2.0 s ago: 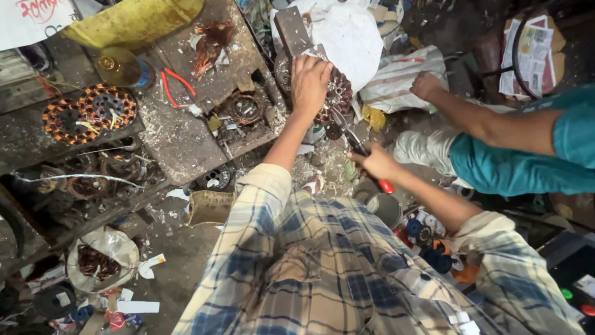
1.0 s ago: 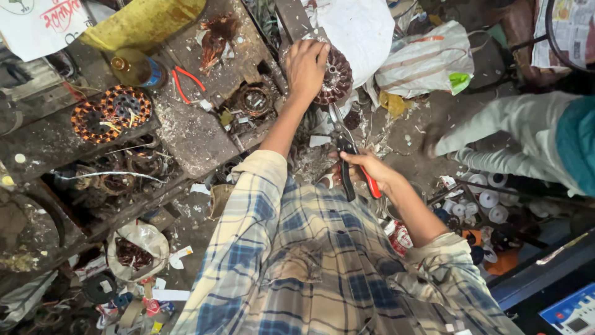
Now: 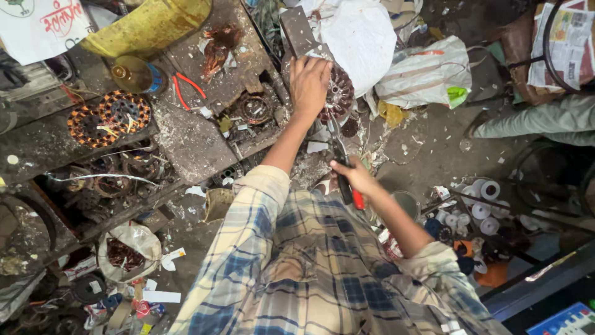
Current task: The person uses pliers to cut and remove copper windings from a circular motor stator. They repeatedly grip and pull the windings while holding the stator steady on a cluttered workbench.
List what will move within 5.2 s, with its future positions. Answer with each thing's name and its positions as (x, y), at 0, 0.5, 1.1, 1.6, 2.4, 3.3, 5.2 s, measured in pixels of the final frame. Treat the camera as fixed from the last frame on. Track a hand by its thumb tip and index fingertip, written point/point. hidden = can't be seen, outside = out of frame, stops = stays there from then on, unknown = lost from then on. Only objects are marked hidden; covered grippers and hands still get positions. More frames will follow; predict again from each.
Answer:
snips with red and black handles: (343, 164) (350, 168) (357, 157) (358, 156) (353, 156) hidden (352, 210)
dark copper stator with white flecks: (330, 93) (330, 93) (333, 92) (337, 95) (335, 91) (252, 126) hidden
left hand: (331, 65)/(327, 64) (331, 64)/(328, 63) (334, 66)/(331, 65) (338, 67)/(334, 68) (336, 61)/(334, 59) (254, 113)/(247, 107) (351, 161)/(351, 158)
right hand: (333, 163)/(335, 170) (339, 173)/(345, 173) (348, 156)/(350, 162) (349, 162)/(355, 167) (341, 161)/(349, 156) (371, 194)/(372, 197) (345, 207)/(345, 205)

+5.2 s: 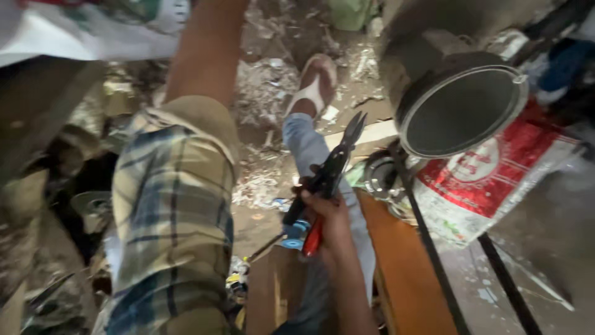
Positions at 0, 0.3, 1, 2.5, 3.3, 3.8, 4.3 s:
snips with red and black handles: (327, 180) (324, 174) outside outside outside outside hidden
left hand: (277, 28)/(277, 10) outside unknown
right hand: (305, 194)/(311, 166) (308, 176)/(308, 152) outside outside outside outside unknown

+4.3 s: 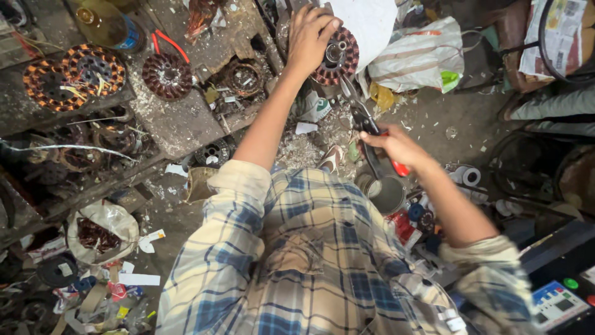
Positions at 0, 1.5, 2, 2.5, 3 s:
snips with red and black handles: (366, 126) (370, 123) (371, 120) (363, 139) (357, 142)
left hand: (341, 19)/(338, 15) (340, 33)/(339, 34) (336, 27)/(334, 27) (334, 24)/(330, 25) (332, 26)/(329, 23)
right hand: (362, 133)/(360, 139) (360, 135)/(369, 141) (361, 130)/(364, 134) (354, 144)/(350, 146) (350, 146)/(337, 144)

